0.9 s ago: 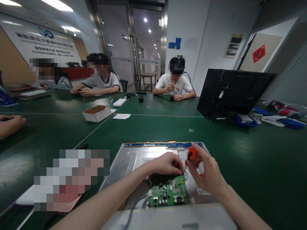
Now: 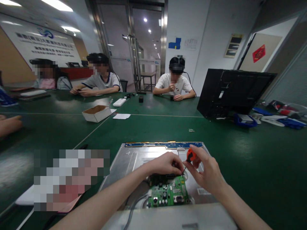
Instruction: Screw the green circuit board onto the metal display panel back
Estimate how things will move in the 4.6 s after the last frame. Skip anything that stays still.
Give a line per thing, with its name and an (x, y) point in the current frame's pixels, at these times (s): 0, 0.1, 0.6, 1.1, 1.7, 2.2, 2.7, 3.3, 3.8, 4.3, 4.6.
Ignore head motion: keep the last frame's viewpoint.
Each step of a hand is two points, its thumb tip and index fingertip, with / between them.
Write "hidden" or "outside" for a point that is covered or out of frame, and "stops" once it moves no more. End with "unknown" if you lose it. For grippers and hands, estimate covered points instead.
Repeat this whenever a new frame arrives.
orange and black screwdriver: (189, 158) (188, 157) (195, 159) (189, 155) (191, 156) (196, 160) (188, 157) (194, 160) (197, 160) (190, 155) (197, 160)
right hand: (188, 162)/(190, 146) (189, 161)/(188, 145) (190, 162)/(197, 150) (192, 161)/(192, 146) (194, 159)/(191, 147) (191, 161)/(197, 152) (194, 161)/(190, 148) (192, 161)/(195, 150) (190, 162)/(199, 151) (195, 159)/(191, 145) (190, 161)/(198, 150)

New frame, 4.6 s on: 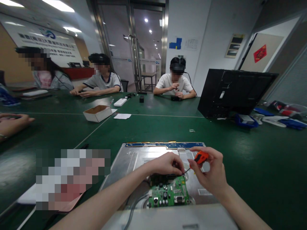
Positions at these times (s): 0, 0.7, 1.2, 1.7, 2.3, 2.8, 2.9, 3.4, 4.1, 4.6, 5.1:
orange and black screwdriver: (198, 160) (192, 156) (190, 156) (199, 160) (191, 154) (195, 157) (192, 155) (199, 160) (199, 160) (190, 154) (195, 157)
right hand: (191, 162)/(199, 151) (191, 161)/(193, 146) (194, 159)/(191, 146) (192, 161)/(201, 151) (195, 158)/(193, 144) (194, 159)/(195, 147) (195, 158)/(192, 146) (194, 160)/(201, 152) (192, 161)/(201, 151) (196, 158)/(193, 144) (193, 158)/(196, 148)

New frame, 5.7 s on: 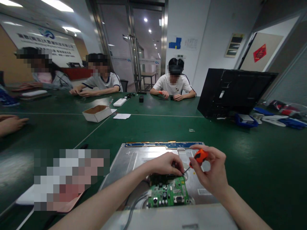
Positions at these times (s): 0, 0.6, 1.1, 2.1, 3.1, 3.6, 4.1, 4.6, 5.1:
orange and black screwdriver: (198, 158) (195, 158) (192, 155) (192, 156) (191, 155) (191, 156) (191, 155) (193, 157) (192, 155)
right hand: (192, 160)/(201, 150) (191, 161)/(199, 149) (193, 159)/(196, 145) (190, 160)/(196, 144) (194, 160)/(196, 141) (190, 159)/(193, 145) (194, 160)/(193, 143) (190, 160)/(196, 146) (193, 160)/(195, 142)

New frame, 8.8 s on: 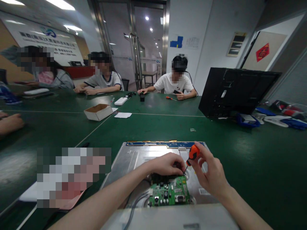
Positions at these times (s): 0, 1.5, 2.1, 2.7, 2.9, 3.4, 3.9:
orange and black screwdriver: (192, 155) (194, 156) (199, 155) stops
left hand: (182, 176)/(185, 174) (182, 174)/(185, 174) (182, 167)/(185, 170) (157, 157)/(156, 158) (153, 160)/(156, 162) (187, 203)/(190, 204) (188, 207)/(190, 203)
right hand: (193, 160)/(195, 143) (190, 161)/(199, 146) (193, 160)/(205, 145) (194, 160)/(203, 145) (194, 159)/(204, 144) (193, 158)/(204, 143) (193, 161)/(204, 145)

